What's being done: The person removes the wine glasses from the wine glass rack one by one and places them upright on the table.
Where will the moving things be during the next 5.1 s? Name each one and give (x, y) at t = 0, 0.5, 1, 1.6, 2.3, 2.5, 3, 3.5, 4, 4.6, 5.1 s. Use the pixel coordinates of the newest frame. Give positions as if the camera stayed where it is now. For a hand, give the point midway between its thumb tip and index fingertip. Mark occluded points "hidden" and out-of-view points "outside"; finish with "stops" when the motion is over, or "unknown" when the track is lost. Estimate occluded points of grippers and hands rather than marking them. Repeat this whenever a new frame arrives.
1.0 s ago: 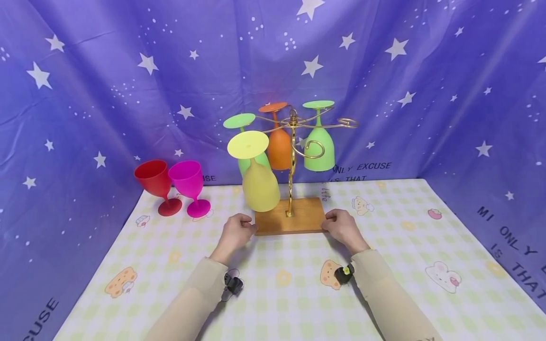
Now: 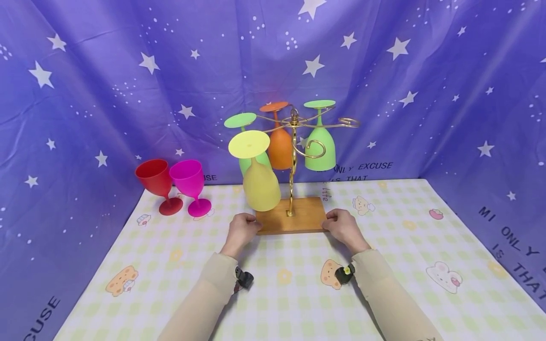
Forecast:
right hand: (333, 221) (333, 221) (332, 221) (332, 221) (345, 191) (352, 171) (359, 124) (346, 102) (340, 103) (345, 104) (356, 105)

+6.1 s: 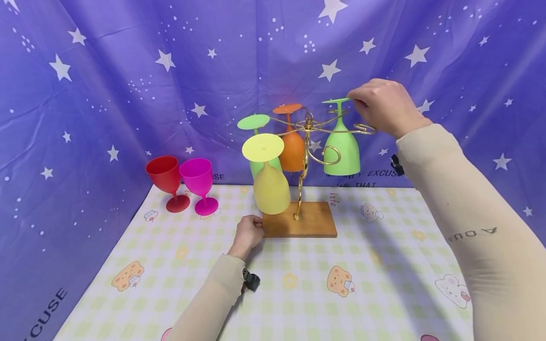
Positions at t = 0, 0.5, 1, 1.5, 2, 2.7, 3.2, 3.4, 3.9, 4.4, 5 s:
green plastic wine glass: (341, 144) (335, 140) (328, 141) (324, 145) (324, 144) (335, 145) (346, 141) (354, 140) (364, 149) (362, 158) (354, 179)
right hand: (362, 98) (354, 94) (349, 96) (343, 102) (348, 99) (361, 100) (385, 94) (389, 97) (396, 107) (399, 120) (391, 143)

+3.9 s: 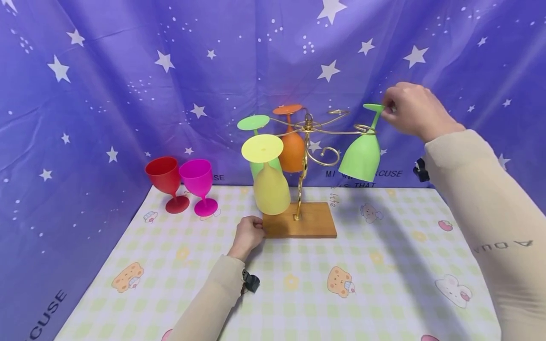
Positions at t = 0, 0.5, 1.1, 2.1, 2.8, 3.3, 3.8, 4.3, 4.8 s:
green plastic wine glass: (363, 150) (361, 159) (354, 180) (336, 203) (326, 212) (322, 215) (319, 220) stops
left hand: (269, 229) (270, 229) (271, 229) (271, 229) (272, 229) (281, 229) (289, 241) (302, 247) (314, 247)
right hand: (395, 107) (398, 121) (390, 144) (377, 171) (368, 184) (367, 192) (365, 198) (366, 202) (367, 204)

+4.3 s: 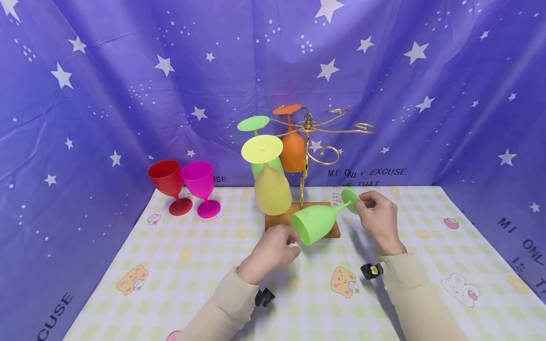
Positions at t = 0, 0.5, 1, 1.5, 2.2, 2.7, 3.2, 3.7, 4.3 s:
green plastic wine glass: (320, 219) (320, 217) (320, 218) (319, 219) (314, 220) (315, 242) (312, 243) (299, 246) (291, 250)
left hand: (305, 247) (316, 247) (320, 241) (318, 238) (313, 235) (311, 238) (312, 239) (304, 238) (300, 244)
right hand: (368, 201) (369, 203) (368, 207) (366, 210) (362, 212) (359, 215) (349, 222) (345, 224) (344, 227)

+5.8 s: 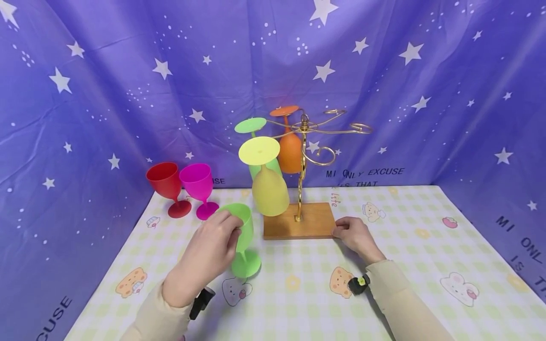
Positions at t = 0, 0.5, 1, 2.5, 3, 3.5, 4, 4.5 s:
green plastic wine glass: (241, 238) (226, 226) (210, 219) (184, 214) (181, 209) (180, 210) stops
left hand: (245, 231) (230, 220) (215, 213) (185, 204) (182, 200) (183, 201) (184, 200) (192, 199)

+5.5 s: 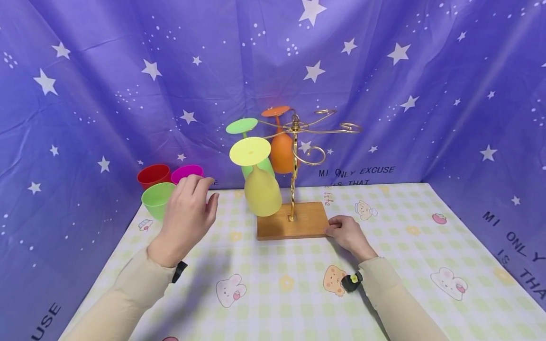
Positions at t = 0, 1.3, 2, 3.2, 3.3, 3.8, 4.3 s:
left hand: (219, 188) (250, 165) (256, 160) (252, 145) (253, 143) (258, 138) (264, 135)

